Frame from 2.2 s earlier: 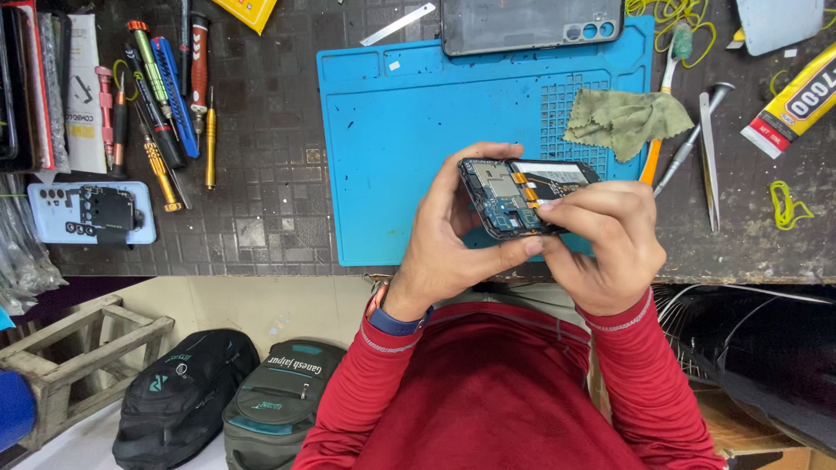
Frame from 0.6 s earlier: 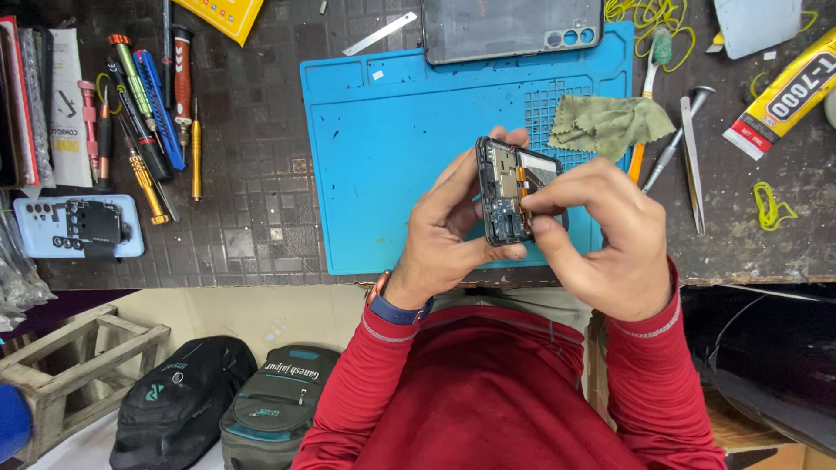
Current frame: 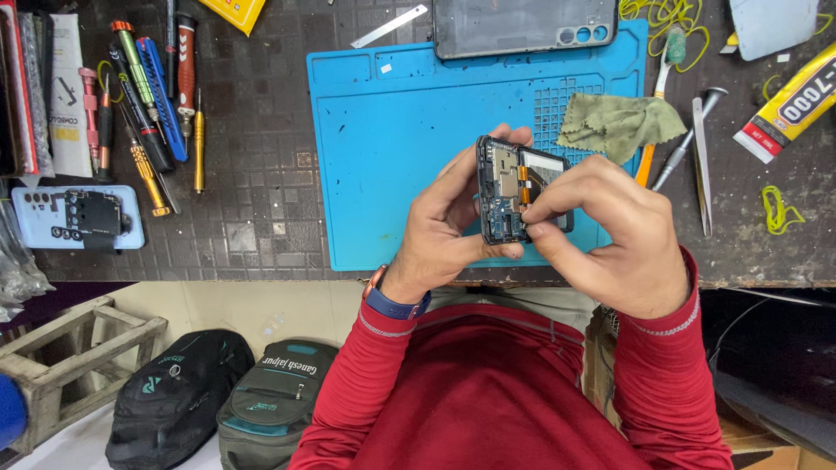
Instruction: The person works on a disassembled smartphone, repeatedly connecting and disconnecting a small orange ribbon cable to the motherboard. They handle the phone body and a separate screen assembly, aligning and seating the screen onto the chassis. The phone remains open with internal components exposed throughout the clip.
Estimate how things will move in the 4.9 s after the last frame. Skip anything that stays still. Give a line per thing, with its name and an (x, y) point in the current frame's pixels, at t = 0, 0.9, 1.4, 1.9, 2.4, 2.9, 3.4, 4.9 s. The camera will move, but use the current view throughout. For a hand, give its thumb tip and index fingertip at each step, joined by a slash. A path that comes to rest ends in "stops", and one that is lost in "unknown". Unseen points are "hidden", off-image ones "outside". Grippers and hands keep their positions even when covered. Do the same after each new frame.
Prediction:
opened smartphone with exposed battery and motherboard: (525, 191) (521, 180) (483, 193) (499, 200) stops
small orange ribbon cable: (525, 227) (512, 224) (505, 211) (495, 229) (484, 228) (492, 226) (531, 321) (503, 286)
left hand: (520, 258)/(496, 136) (502, 245)/(486, 139) (444, 206)/(446, 182) (454, 230)/(406, 182) (445, 223)/(411, 181) (438, 218)/(412, 188) (525, 341)/(515, 302) (495, 299)/(496, 295)
right hand: (539, 225)/(540, 210) (525, 221)/(533, 209) (520, 208)/(523, 199) (510, 223)/(524, 210) (499, 229)/(497, 217) (506, 226)/(510, 215) (534, 309)/(550, 366) (498, 276)/(514, 275)

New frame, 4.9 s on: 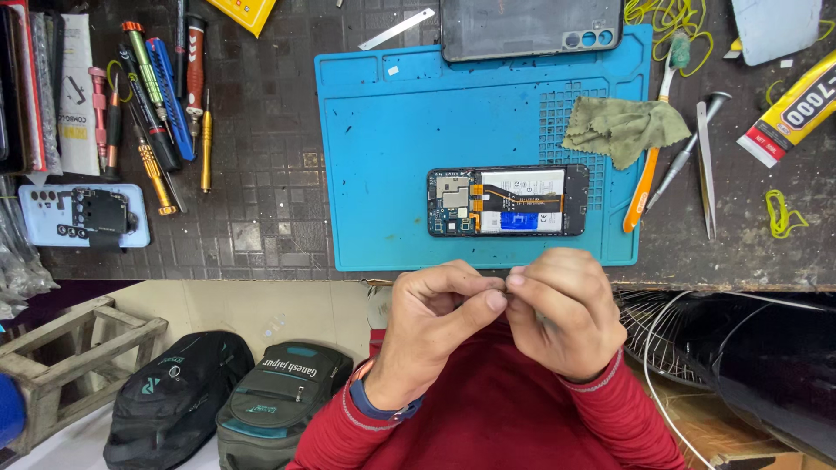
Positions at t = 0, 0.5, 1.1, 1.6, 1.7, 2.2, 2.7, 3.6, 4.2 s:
small orange ribbon cable: (506, 287) (504, 276) (496, 261) (488, 235) (483, 232) (471, 220) stops
left hand: (497, 300)/(498, 296) (493, 287)/(496, 283) (486, 268)/(491, 259) (458, 254)/(456, 233) (455, 248)/(450, 226) (449, 243)/(455, 221) (452, 245)/(461, 220) stops
right hand: (501, 277)/(517, 275) (504, 274)/(524, 268) (500, 259)/(515, 250) (501, 244)/(509, 230) (496, 240)/(503, 226) (484, 230)/(487, 215) stops

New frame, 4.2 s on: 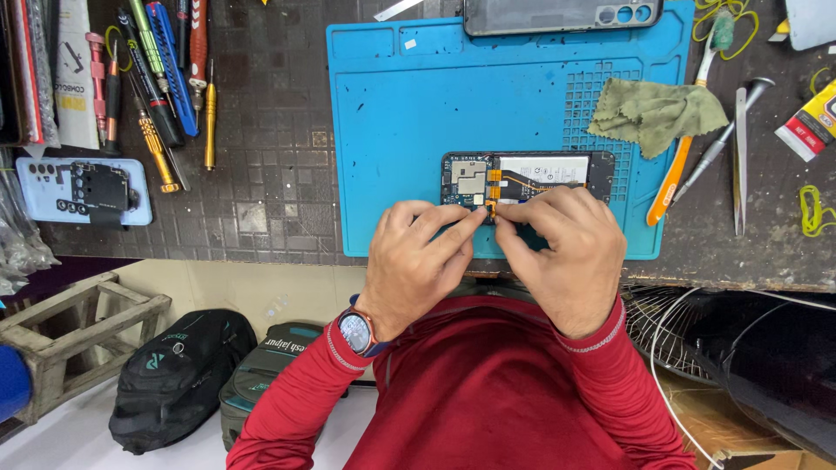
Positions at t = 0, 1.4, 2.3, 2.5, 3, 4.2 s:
left hand: (463, 239)/(481, 209) (464, 240)/(482, 209) (465, 244)/(486, 212) (469, 248)/(484, 209) (461, 249)/(485, 216) (472, 257)/(484, 210)

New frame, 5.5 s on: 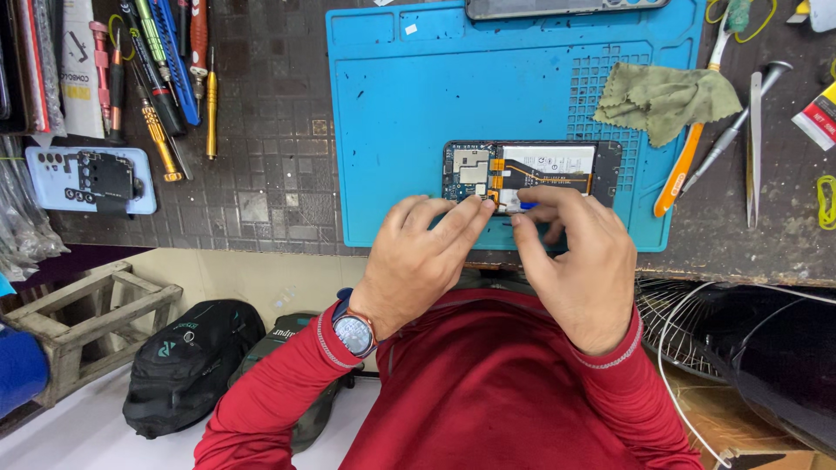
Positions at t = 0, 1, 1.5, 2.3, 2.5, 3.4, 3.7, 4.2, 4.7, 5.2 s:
opened smartphone with exposed battery and motherboard: (530, 179) (530, 179) (530, 179) (530, 179) (530, 179) (532, 181) (532, 179) (537, 164) stops
small orange ribbon cable: (500, 209) (503, 209) (501, 210) (501, 210) (502, 211) (508, 210) (508, 206) (516, 181) (519, 169) (520, 165)
left hand: (461, 236)/(488, 201) (464, 238)/(487, 201) (465, 237)/(488, 203) (468, 232)/(491, 207) (467, 231)/(492, 206) (465, 227)/(494, 190) (470, 234)/(488, 180) (486, 196)/(492, 156) (487, 182)/(492, 152) (492, 180)/(493, 161)
right hand: (520, 220)/(527, 197) (516, 223)/(519, 211) (510, 224)/(515, 211) (510, 226)/(514, 211) (512, 226)/(517, 213) (547, 228)/(553, 141) (548, 222)/(552, 142) (557, 206)/(563, 138) (560, 196)/(567, 138) (556, 192)/(566, 137)

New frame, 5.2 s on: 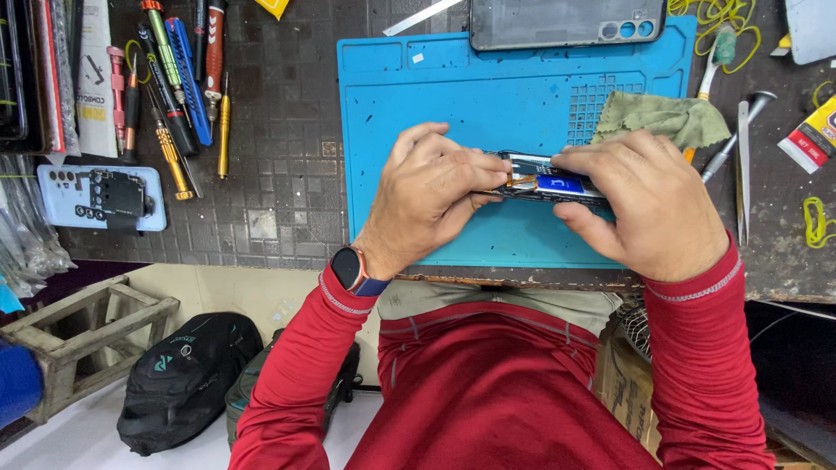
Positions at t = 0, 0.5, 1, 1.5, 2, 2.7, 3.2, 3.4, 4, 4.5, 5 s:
opened smartphone with exposed battery and motherboard: (539, 178) (542, 178) (542, 178) (543, 180) (543, 179) (538, 178) (555, 150) (537, 157) (577, 149) (565, 168) (564, 167)
small orange ribbon cable: (522, 183) (526, 180) (525, 181) (525, 173) (527, 186) (526, 181) (547, 156) (532, 158) (556, 169) (566, 193) (579, 228)
left hand: (496, 197)/(498, 179) (500, 195)/(503, 173) (502, 197)/(506, 172) (500, 199)/(508, 175) (500, 208)/(501, 182) (491, 196)/(499, 141) (502, 157)/(485, 69) (521, 112)/(546, 84) (520, 168)/(554, 129) (518, 177)/(539, 153) (519, 176)/(542, 145)
right hand: (556, 209)/(565, 158) (558, 206)/(565, 160) (558, 209)/(567, 162) (557, 207)/(567, 161) (576, 213)/(571, 162) (586, 217)/(566, 170) (586, 209)/(578, 159) (557, 216)/(556, 169) (565, 204)/(584, 154) (577, 195)/(588, 192) (578, 212)/(598, 228)

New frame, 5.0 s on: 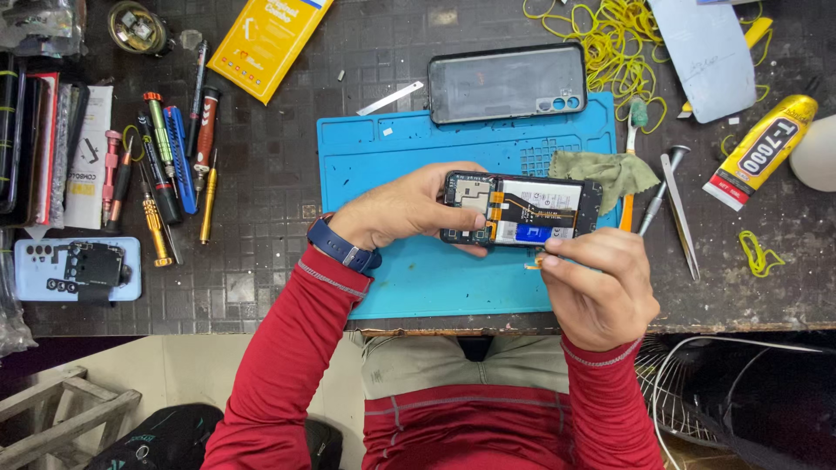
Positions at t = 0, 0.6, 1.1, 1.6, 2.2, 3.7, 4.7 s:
opened smartphone with exposed battery and motherboard: (520, 211) (522, 212) (521, 208) (522, 205) (524, 206) (523, 208) (487, 193)
small orange ribbon cable: (538, 261) (567, 283) (578, 304) (585, 314) (589, 243) (508, 229) (567, 222)
left hand: (482, 221)/(500, 195) (485, 223)/(502, 198) (486, 218)/(502, 194) (487, 216)/(501, 194) (487, 215)/(503, 192) (495, 212)/(510, 131) (462, 185)/(463, 166)
right hand: (537, 248)/(554, 258) (556, 267)/(581, 287) (570, 288)/(580, 313) (582, 302)/(586, 322) (577, 244)/(615, 255) (524, 233)/(527, 222) (571, 223)/(582, 218)

